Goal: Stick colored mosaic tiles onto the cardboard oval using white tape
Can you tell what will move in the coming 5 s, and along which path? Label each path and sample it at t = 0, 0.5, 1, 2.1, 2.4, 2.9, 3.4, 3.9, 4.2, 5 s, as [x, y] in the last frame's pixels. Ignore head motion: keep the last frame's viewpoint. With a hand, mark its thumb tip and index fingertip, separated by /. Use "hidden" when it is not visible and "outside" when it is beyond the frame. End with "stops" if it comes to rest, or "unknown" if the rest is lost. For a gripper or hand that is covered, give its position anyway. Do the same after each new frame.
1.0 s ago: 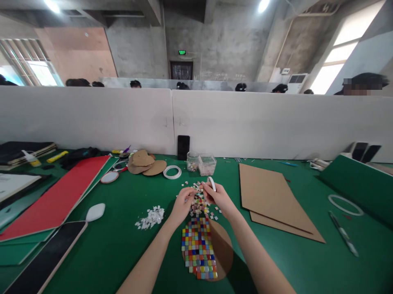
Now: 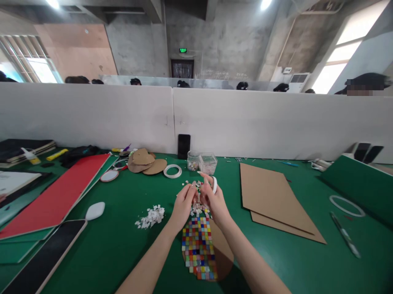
white tape roll: [214, 185] [217, 191] [221, 192] [224, 198] [224, 199] [227, 198] [212, 222] [220, 223] [220, 220] [218, 227]
left hand: [195, 185]/[195, 198] [201, 189]/[196, 200] [202, 192]/[198, 201] [201, 190]/[198, 201] [199, 189]/[197, 200] [204, 189]/[202, 200] [187, 210]/[193, 210] [192, 212]/[196, 224] [199, 219]/[197, 230] [195, 217]/[196, 228]
right hand: [205, 180]/[200, 174] [200, 182]/[204, 201] [202, 182]/[204, 198] [203, 186]/[200, 201] [201, 188]/[197, 200] [203, 186]/[201, 198] [189, 210]/[184, 218] [198, 214]/[194, 224] [198, 215]/[192, 224] [196, 219]/[193, 232]

